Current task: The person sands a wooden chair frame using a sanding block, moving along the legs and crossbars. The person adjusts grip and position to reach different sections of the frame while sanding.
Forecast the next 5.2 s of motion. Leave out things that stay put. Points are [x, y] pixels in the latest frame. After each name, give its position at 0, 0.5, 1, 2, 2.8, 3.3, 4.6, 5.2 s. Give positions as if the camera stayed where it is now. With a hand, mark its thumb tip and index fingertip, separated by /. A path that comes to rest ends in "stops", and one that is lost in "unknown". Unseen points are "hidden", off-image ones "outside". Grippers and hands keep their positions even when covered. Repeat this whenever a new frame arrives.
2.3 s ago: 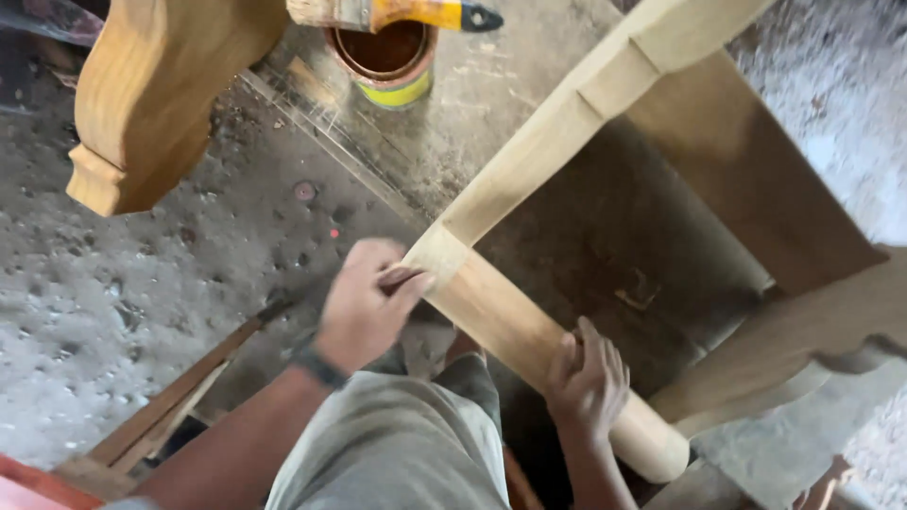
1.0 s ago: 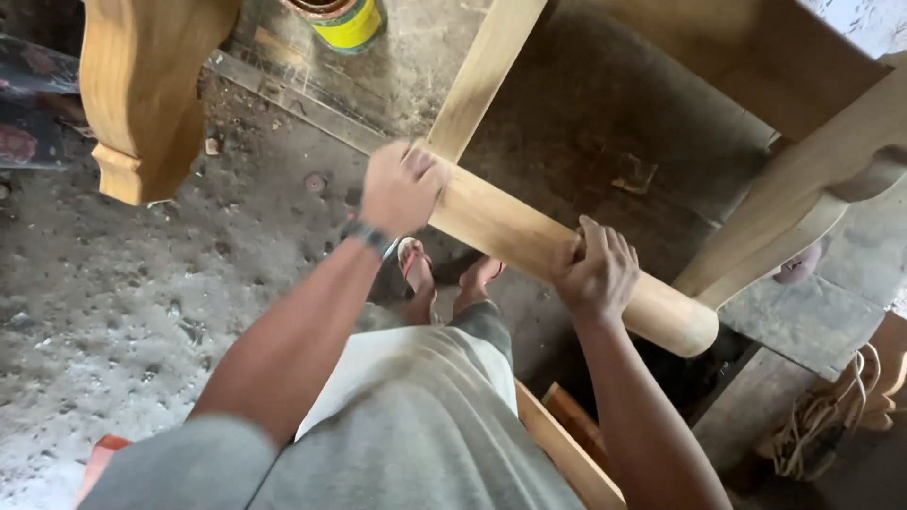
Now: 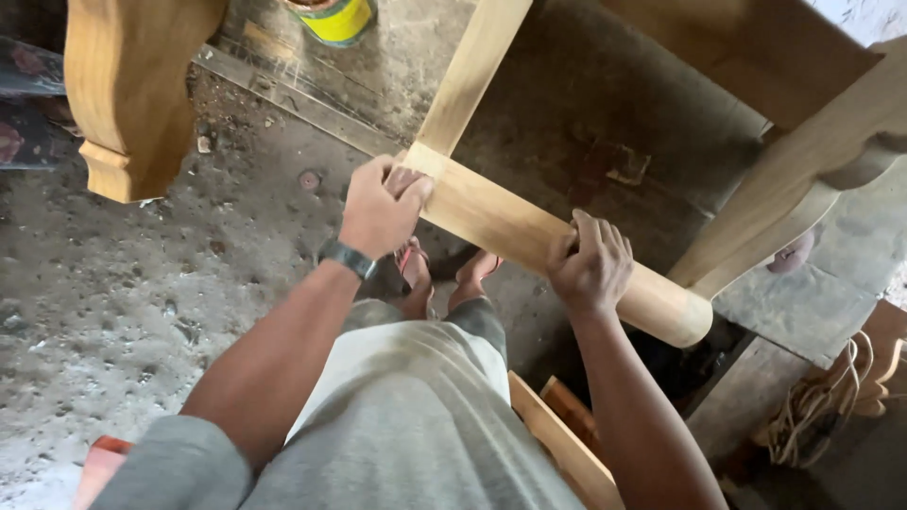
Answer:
folded reddish-brown sandpaper block: [405, 181] [431, 161] [419, 160] [418, 164] [409, 179] [408, 164] [401, 139] [391, 185]
left hand: [426, 182]/[409, 183] [435, 159]/[423, 165] [432, 167]/[422, 172] [415, 179]/[411, 178] [421, 175]/[410, 175] [421, 170]/[399, 179] [418, 139]/[392, 166] [413, 168]/[388, 189]

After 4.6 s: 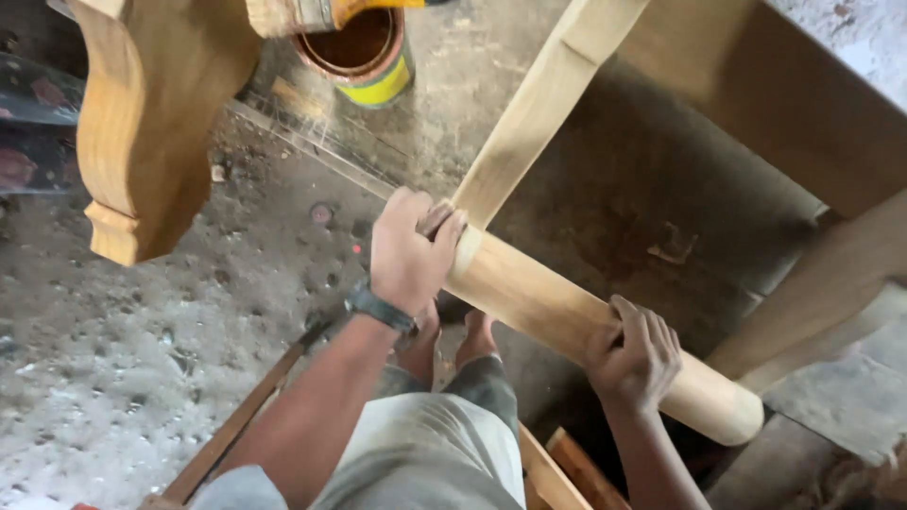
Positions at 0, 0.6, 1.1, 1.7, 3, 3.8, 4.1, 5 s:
folded reddish-brown sandpaper block: [435, 221] [419, 267] [441, 233] [434, 281] [466, 228] [449, 214] [444, 221] [448, 275]
left hand: [454, 221]/[423, 249] [444, 249]/[416, 271] [454, 222]/[420, 244] [453, 262]/[427, 291] [465, 237]/[451, 235] [471, 204]/[438, 213] [463, 211]/[429, 226] [462, 247]/[441, 271]

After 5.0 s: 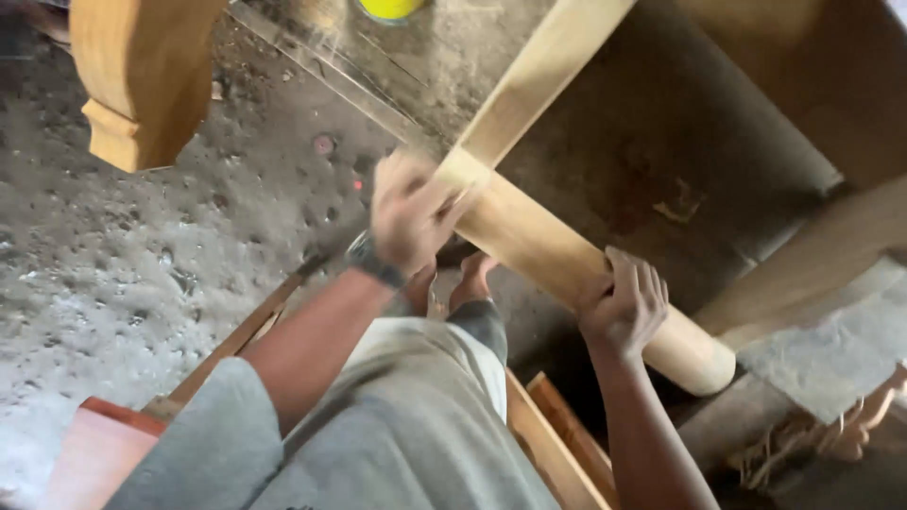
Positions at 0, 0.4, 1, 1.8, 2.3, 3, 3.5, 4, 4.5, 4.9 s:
folded reddish-brown sandpaper block: [451, 203] [450, 220] [474, 165] [467, 134] [433, 183] [453, 176] [419, 202] [464, 185] [474, 176] [468, 185]
left hand: [467, 175]/[444, 197] [462, 205]/[449, 215] [486, 159]/[463, 168] [482, 141]/[464, 111] [451, 167]/[438, 164] [463, 144]/[443, 142] [445, 182]/[436, 180] [477, 165]/[445, 181] [487, 155]/[468, 152] [483, 170]/[454, 168]

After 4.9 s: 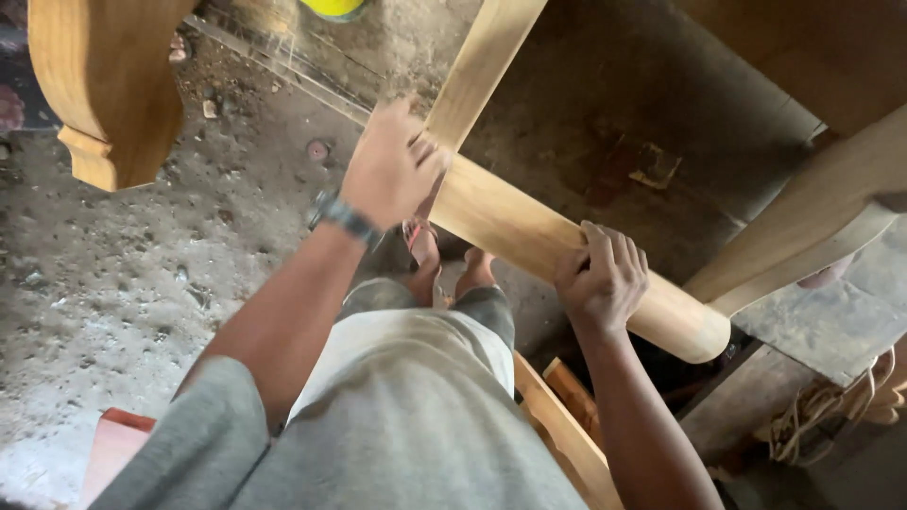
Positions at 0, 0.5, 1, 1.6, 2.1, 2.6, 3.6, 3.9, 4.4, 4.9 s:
folded reddish-brown sandpaper block: [431, 173] [403, 193] [408, 157] [397, 200] [461, 257] [521, 312] [725, 343] [736, 354] [736, 335] [739, 358]
left hand: [446, 156]/[414, 156] [422, 167]/[409, 130] [424, 142]/[392, 140] [415, 169]/[403, 151] [396, 227]/[401, 234] [428, 266]/[449, 211] [606, 317]/[577, 254] [609, 286]/[588, 235] [622, 289]/[590, 235] [617, 280]/[590, 240]
right hand: [592, 251]/[583, 229] [595, 248]/[585, 227] [594, 252]/[584, 229] [596, 250]/[584, 226] [549, 284]/[548, 273] [530, 328]/[531, 288] [690, 362]/[710, 342] [703, 363]/[718, 343] [710, 352]/[714, 324] [720, 369]/[721, 343]

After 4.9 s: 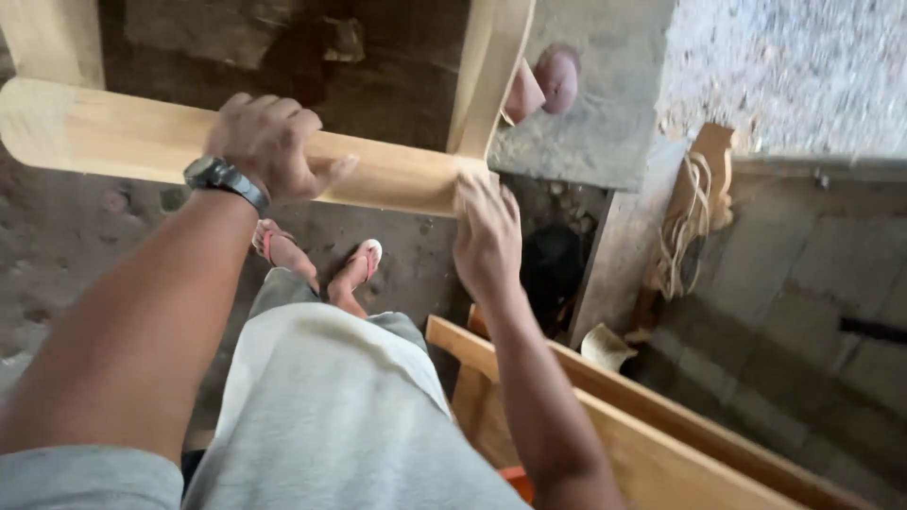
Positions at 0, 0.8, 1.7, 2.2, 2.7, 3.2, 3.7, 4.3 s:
folded reddish-brown sandpaper block: [479, 184] [472, 182] [480, 166] [475, 201] [479, 199] [486, 165] [488, 186] [494, 180]
left hand: [349, 163]/[308, 136] [343, 157]/[307, 139] [334, 150]/[307, 134] stops
right hand: [468, 202]/[460, 178] [460, 202]/[457, 178] [463, 196]/[457, 168] [457, 228]/[455, 198] [465, 223]/[458, 194] [482, 183]/[471, 166] [488, 205]/[476, 184] [490, 191]/[478, 172]

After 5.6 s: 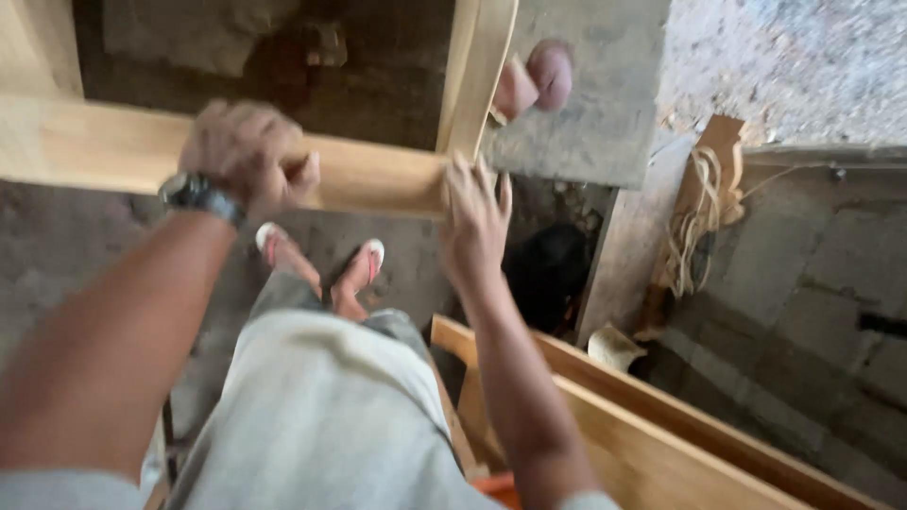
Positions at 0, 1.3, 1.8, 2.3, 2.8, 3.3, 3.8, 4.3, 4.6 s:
folded reddish-brown sandpaper block: [472, 170] [464, 210] [472, 270] [498, 248] [471, 177] [454, 208] [460, 193] [459, 167] [458, 180]
left hand: [301, 152]/[289, 137] [304, 158]/[285, 154] [297, 155]/[278, 149] [298, 157]/[276, 147] [296, 159]/[276, 149] [295, 153]/[276, 146] [296, 159]/[281, 153] [296, 157]/[275, 154] [296, 157]/[279, 145]
right hand: [452, 201]/[445, 170] [439, 240]/[439, 210] [467, 266]/[475, 267] [494, 255]/[498, 250] [473, 165]/[486, 197] [483, 176]/[480, 213] [479, 173]/[478, 207] [471, 149]/[485, 181] [473, 152]/[476, 188]

